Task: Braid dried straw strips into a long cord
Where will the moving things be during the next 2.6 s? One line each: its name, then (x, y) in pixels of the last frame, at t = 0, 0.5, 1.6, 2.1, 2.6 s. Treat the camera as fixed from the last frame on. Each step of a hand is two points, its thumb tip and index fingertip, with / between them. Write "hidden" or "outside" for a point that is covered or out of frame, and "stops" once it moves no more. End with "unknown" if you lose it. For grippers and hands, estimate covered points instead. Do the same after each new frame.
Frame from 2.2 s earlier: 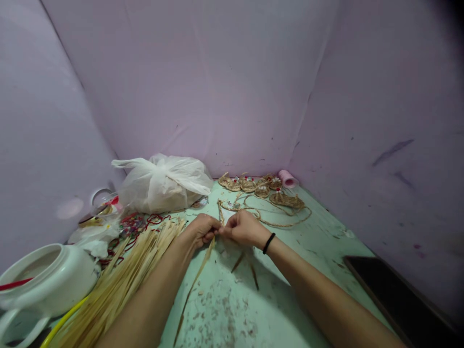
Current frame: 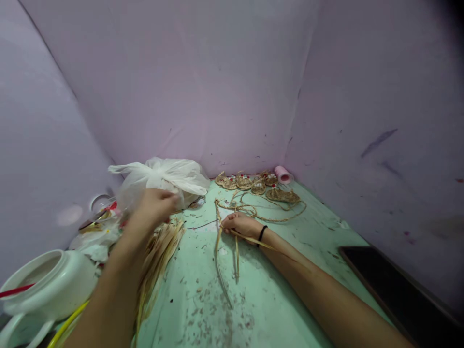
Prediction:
left hand: (177, 200)/(178, 203) (221, 228)/(219, 232) (217, 230)/(209, 230) (218, 233)/(213, 235) (226, 244)/(226, 242)
right hand: (223, 228)/(227, 231) (223, 228)/(223, 229) (224, 242)/(224, 244) (221, 232)/(225, 234) (224, 234)/(224, 232)

